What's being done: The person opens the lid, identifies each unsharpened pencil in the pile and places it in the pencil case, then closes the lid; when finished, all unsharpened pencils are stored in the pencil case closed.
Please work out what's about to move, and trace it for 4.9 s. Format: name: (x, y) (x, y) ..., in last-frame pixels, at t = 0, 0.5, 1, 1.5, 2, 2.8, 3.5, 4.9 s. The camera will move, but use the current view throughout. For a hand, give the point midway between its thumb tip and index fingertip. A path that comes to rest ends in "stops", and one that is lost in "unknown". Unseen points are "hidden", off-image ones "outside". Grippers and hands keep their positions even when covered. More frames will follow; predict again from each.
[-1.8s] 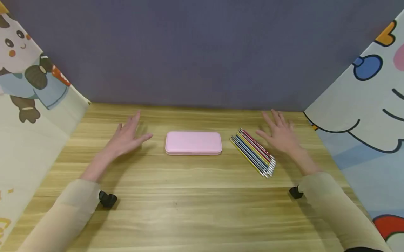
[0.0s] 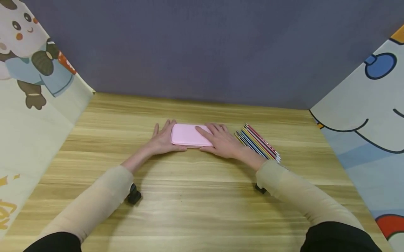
right hand: (199, 138) (199, 138) (200, 138) (200, 138) (200, 137) (201, 137) (206, 121) (235, 103)

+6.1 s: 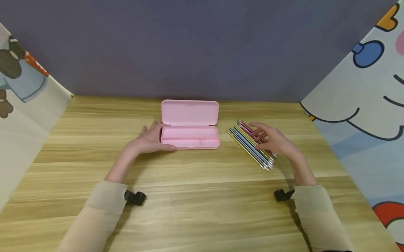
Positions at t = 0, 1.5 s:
yellow unsharpened pencil: (252, 142) (248, 119)
right hand: (254, 136) (249, 117)

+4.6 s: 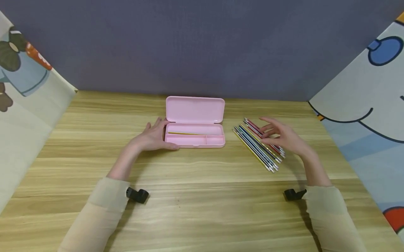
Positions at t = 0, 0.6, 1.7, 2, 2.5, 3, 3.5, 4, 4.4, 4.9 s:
dark blue unsharpened pencil: hidden hidden hidden (259, 144) (261, 140) (262, 129) (235, 107) (204, 107) (197, 121) (194, 131)
right hand: (263, 129) (259, 137) (258, 141) (259, 140) (261, 138) (263, 125) (237, 108) (206, 109) (199, 121) (198, 130)

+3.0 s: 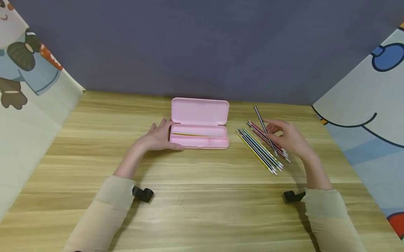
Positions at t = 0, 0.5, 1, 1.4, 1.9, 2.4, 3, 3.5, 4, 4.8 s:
dark blue unsharpened pencil: (266, 131) (240, 109) (209, 108) (202, 122) (198, 132) stops
right hand: (267, 127) (242, 110) (211, 110) (204, 123) (202, 131) (217, 123) (262, 128) (266, 132) (266, 135) (267, 138)

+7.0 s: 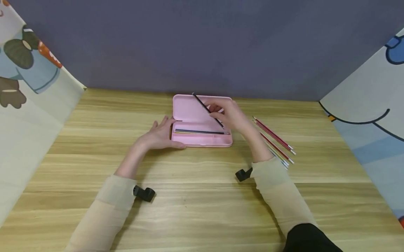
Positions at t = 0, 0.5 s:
black unsharpened pencil: (209, 111) (202, 123)
right hand: (208, 109) (205, 122)

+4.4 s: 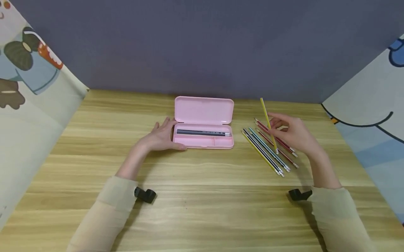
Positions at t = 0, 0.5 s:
yellow unsharpened pencil: (270, 126) (244, 102)
right hand: (270, 122) (245, 101)

